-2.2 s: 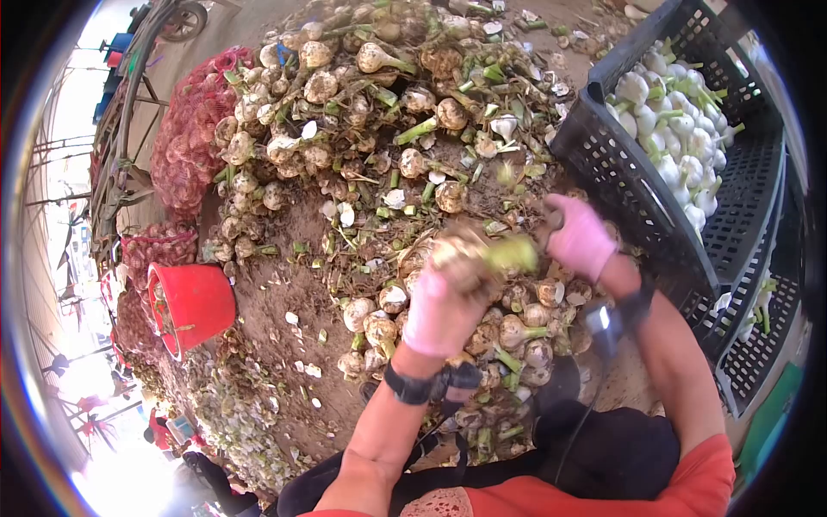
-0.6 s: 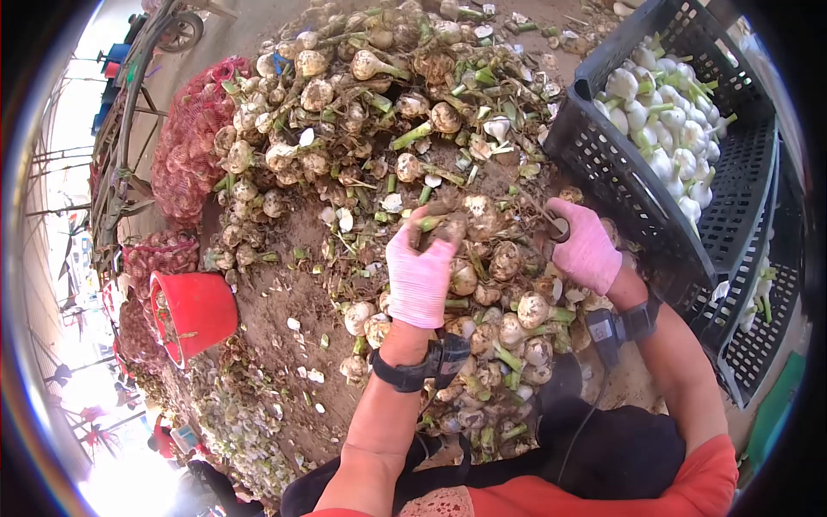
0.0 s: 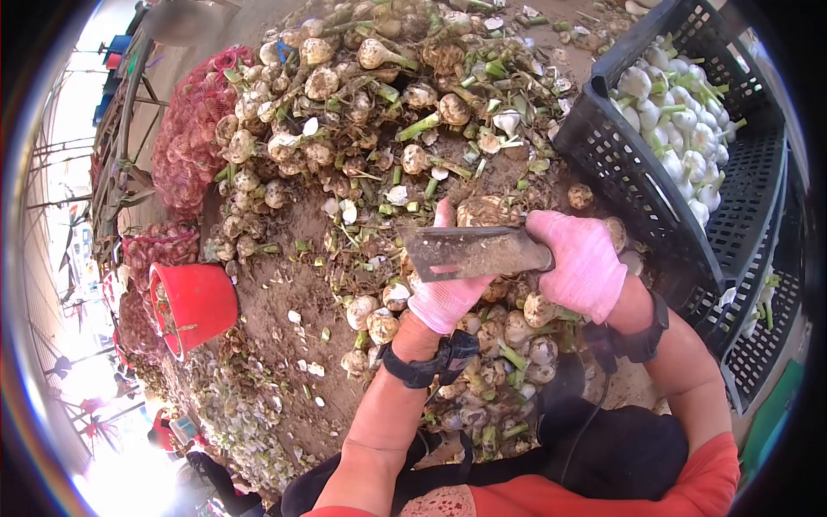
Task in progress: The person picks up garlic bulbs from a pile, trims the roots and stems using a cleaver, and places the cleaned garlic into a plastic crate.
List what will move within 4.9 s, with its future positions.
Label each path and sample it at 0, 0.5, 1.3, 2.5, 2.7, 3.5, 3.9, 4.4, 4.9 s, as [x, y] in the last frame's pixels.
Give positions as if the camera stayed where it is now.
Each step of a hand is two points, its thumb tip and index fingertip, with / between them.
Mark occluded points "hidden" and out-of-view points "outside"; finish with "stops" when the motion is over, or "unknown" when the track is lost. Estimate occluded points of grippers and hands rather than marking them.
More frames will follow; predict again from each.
metal cleaver: [472, 252] [471, 306] [542, 180] [500, 213] [460, 261] [547, 166] [557, 169] [488, 225] [468, 297]
muddy garlic bulb: [483, 215] [486, 243] hidden hidden hidden hidden hidden hidden hidden
muddy garlic bulb: [415, 159] [415, 159] hidden [467, 219] [476, 214] [541, 299] hidden hidden hidden
brown garlic bulb: [454, 110] [454, 110] [454, 110] [454, 110] [454, 110] [454, 110] [465, 116] [476, 196] [479, 239]
left hand: [499, 264]/[437, 192] [450, 204]/[502, 209] [425, 180]/[411, 142] [498, 248]/[449, 184] [518, 255]/[470, 190] [525, 305]/[535, 258] [475, 134]/[446, 101] [490, 238]/[460, 190] [429, 203]/[498, 215]
right hand: [543, 267]/[537, 241] [528, 280]/[528, 258] [564, 218]/[561, 204] [553, 252]/[549, 227] [534, 268]/[530, 239] [571, 215]/[567, 192] [569, 217]/[567, 200] [542, 252]/[535, 224] [524, 277]/[523, 250]

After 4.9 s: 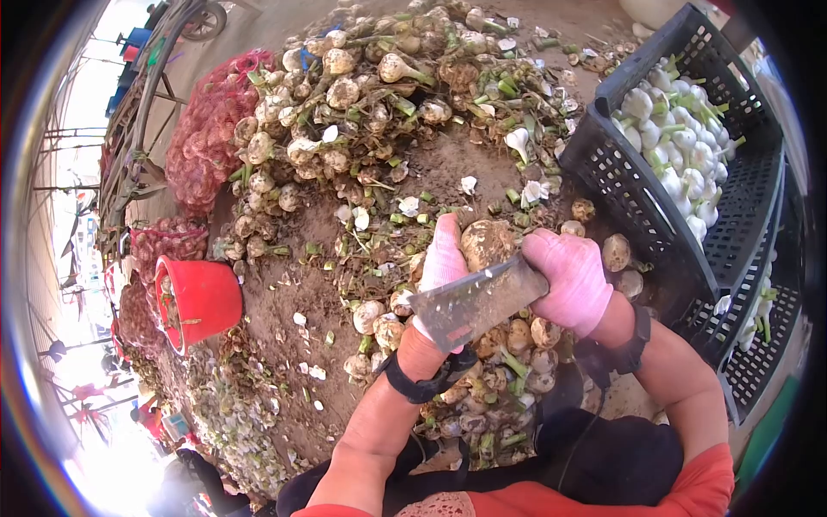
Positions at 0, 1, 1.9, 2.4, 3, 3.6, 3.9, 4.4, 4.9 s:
metal cleaver: [476, 300] [491, 242] [528, 167] [524, 186] [548, 219] [512, 219] [459, 281] [472, 315] [531, 194]
brown garlic bulb: [488, 243] [447, 252] hidden hidden hidden hidden hidden hidden hidden
muddy garlic bulb: hidden hidden hidden [407, 218] [445, 268] [446, 242] [461, 244] [467, 263] [537, 301]
left hand: [443, 209]/[507, 222] [477, 244]/[473, 225] [358, 112]/[337, 78] [427, 228]/[405, 192] [442, 282]/[471, 230] [473, 261]/[432, 205] [484, 272]/[458, 215] [449, 233]/[486, 237] [540, 320]/[549, 286]
right hand: [529, 283]/[528, 257] [537, 260]/[532, 235] [523, 220]/[525, 208] [522, 237]/[527, 227] [543, 243]/[544, 227] [543, 263]/[541, 245] [523, 285]/[521, 263] [507, 293]/[508, 271] [550, 226]/[549, 212]

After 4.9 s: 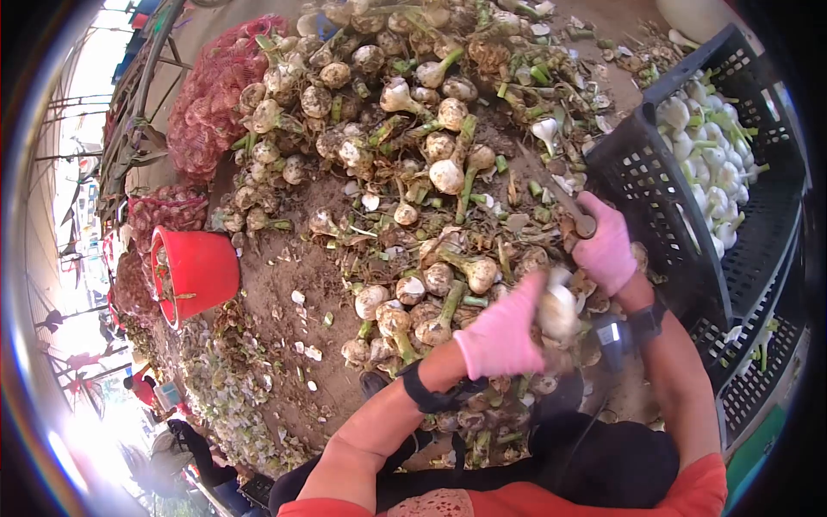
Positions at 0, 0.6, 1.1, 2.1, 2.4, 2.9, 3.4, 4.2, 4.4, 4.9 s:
metal cleaver: [558, 191] [572, 205] [511, 241] [485, 261] [474, 303] [561, 193] [579, 194] [486, 302] [547, 207] [550, 233]
pale garlic bulb: [446, 176] [452, 199] [463, 206] [495, 227] [504, 246] [571, 340] [611, 390] hidden hidden hidden
garlic bulb with long stem: [481, 158] [481, 158] [481, 158] [481, 158] [481, 158] [481, 158] [488, 161] [509, 242] [532, 291] [444, 212]
left hand: [560, 332]/[572, 295] [468, 211]/[450, 182] [510, 286]/[501, 237] [510, 291]/[504, 223] [458, 222]/[510, 221] [579, 376]/[582, 307] [477, 175]/[475, 143] [462, 202]/[529, 223] [547, 305]/[556, 264] [468, 217]/[462, 200]
right hand: [575, 228]/[575, 213] [571, 231]/[573, 222] [567, 277]/[555, 248] [553, 284]/[548, 255] [554, 305]/[551, 276] [589, 229]/[588, 211] [593, 235]/[591, 216] [549, 285]/[551, 264] [579, 244]/[578, 226] [573, 266]/[573, 248]

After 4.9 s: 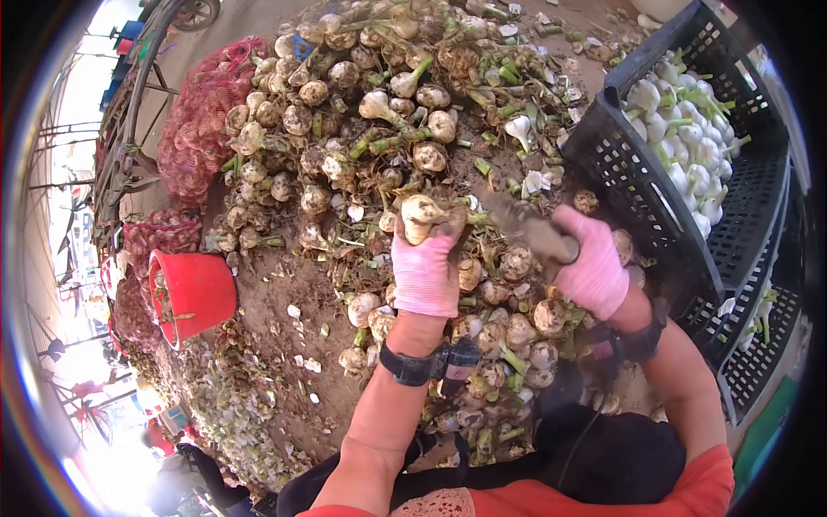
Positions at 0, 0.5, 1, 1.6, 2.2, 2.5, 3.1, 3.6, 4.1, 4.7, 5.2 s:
metal cleaver: [525, 225] [517, 225] [553, 155] [475, 234] [541, 198] [545, 182] [499, 240] [495, 244] [558, 170] [538, 176] [521, 179]
garlic bulb with long stem: [420, 215] [449, 228] [581, 377] hidden hidden hidden hidden hidden hidden hidden hidden
large muddy garlic bulb: [429, 156] [429, 156] [430, 154] [482, 196] [525, 289] [479, 232] [448, 227] [496, 264] [552, 309] hidden hidden
clump of muddy garlic scraps: hidden hidden hidden hidden hidden hidden hidden hidden hidden [370, 186] [208, 222]
left hand: [444, 217]/[437, 202] [465, 233]/[477, 217] [450, 192]/[424, 152] [489, 226]/[488, 202] [470, 229]/[525, 239] [507, 250]/[467, 205] [481, 234]/[472, 208] [484, 238]/[473, 215] [546, 321]/[556, 275] [384, 193]/[370, 180] [223, 233]/[223, 225]
right hand: [551, 255]/[549, 237] [546, 238]/[545, 222] [558, 212]/[562, 198] [542, 254]/[533, 225] [563, 233]/[567, 210] [574, 230]/[573, 209] [535, 252]/[533, 229] [536, 263]/[527, 228] [568, 223]/[568, 204] [547, 232]/[553, 214] [532, 235]/[536, 215]

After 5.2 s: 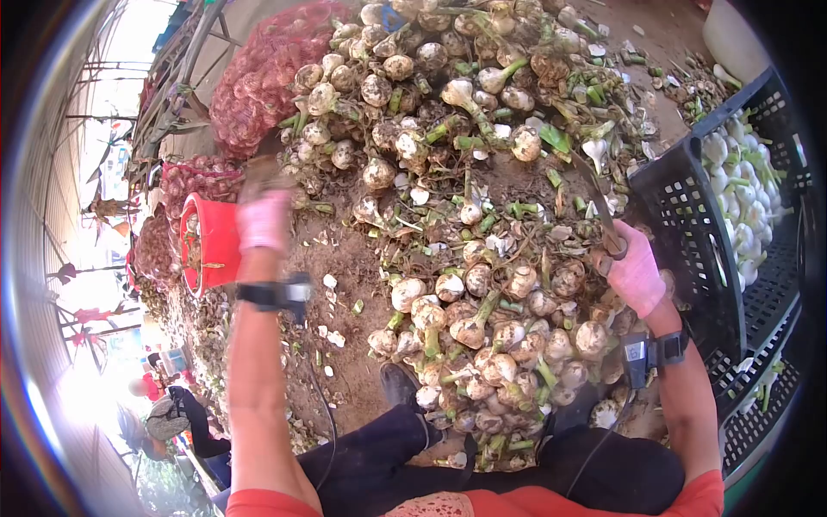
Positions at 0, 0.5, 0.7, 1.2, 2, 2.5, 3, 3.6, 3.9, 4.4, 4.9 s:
metal cleaver: [596, 200] [598, 204] [579, 209] [577, 219] [585, 227] [583, 218] [517, 299] [539, 311] [603, 210] [616, 200] [541, 238]
garlic bulb with green stem: [525, 142] [525, 142] [525, 142] [525, 142] [525, 142] [525, 142] [525, 142] [525, 142] [525, 142] [536, 164] [555, 202]
muddy garlic bulb: [379, 173] [379, 173] [379, 173] [388, 166] [516, 248] [561, 232] [544, 250] [541, 273] [565, 311] [582, 400] hidden
clump of muddy garlic scraps: [265, 174] [260, 207] [153, 233] hidden hidden hidden hidden hidden hidden hidden hidden
left hand: [280, 189]/[280, 181] [270, 209]/[259, 202] [172, 244]/[155, 238] [406, 173]/[377, 169] [515, 273]/[513, 224] [532, 267]/[516, 226] [540, 264]/[541, 226] [524, 262]/[557, 257] [582, 353]/[584, 300] [524, 168]/[524, 120] [557, 246]/[542, 193]
right hand: [596, 256]/[602, 238] [596, 261]/[602, 250] [582, 261]/[591, 254] [577, 265]/[586, 258] [605, 266]/[607, 254] [593, 278]/[594, 255] [589, 311]/[592, 285] [570, 298]/[575, 276] [612, 241]/[615, 226] [609, 243]/[612, 229] [593, 269]/[593, 244]

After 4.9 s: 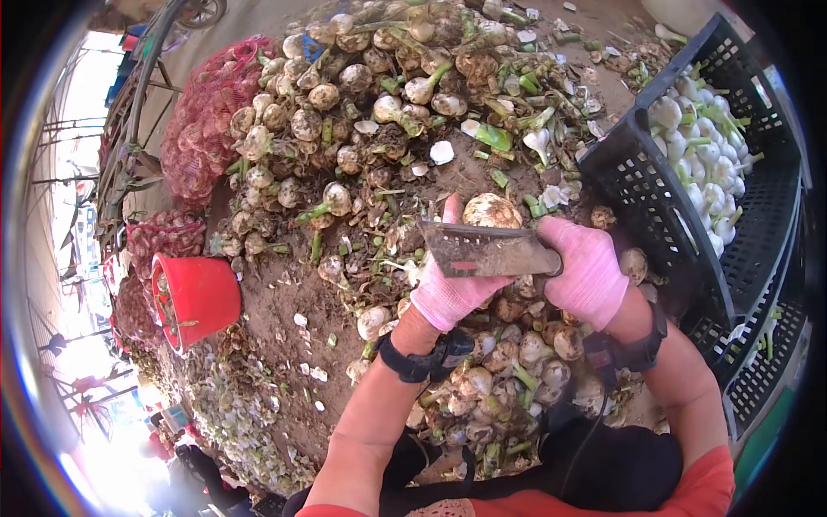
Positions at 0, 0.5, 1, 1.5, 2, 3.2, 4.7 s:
metal cleaver: [486, 251] [491, 301] [517, 223] [540, 230] [560, 179] [487, 322] [581, 159]
garlic bulb with green stem: [491, 213] [487, 268] [433, 234] [435, 250] [577, 373] [546, 421] [546, 421]
whitish garlic bulb with stem: [336, 199] [336, 199] [336, 199] [336, 199] [336, 199] [486, 276] [592, 385]
left hand: [500, 259]/[479, 204] [503, 292]/[511, 263] [450, 246]/[439, 218] [448, 255]/[455, 241] [394, 217]/[369, 178] [433, 245]/[508, 248] [461, 208]/[441, 170]
right hand: [548, 271]/[543, 246] [544, 270]/[542, 250] [553, 269]/[551, 253] [550, 261]/[546, 235] [560, 233]/[567, 224] [543, 289]/[543, 263] [579, 216]/[588, 209]

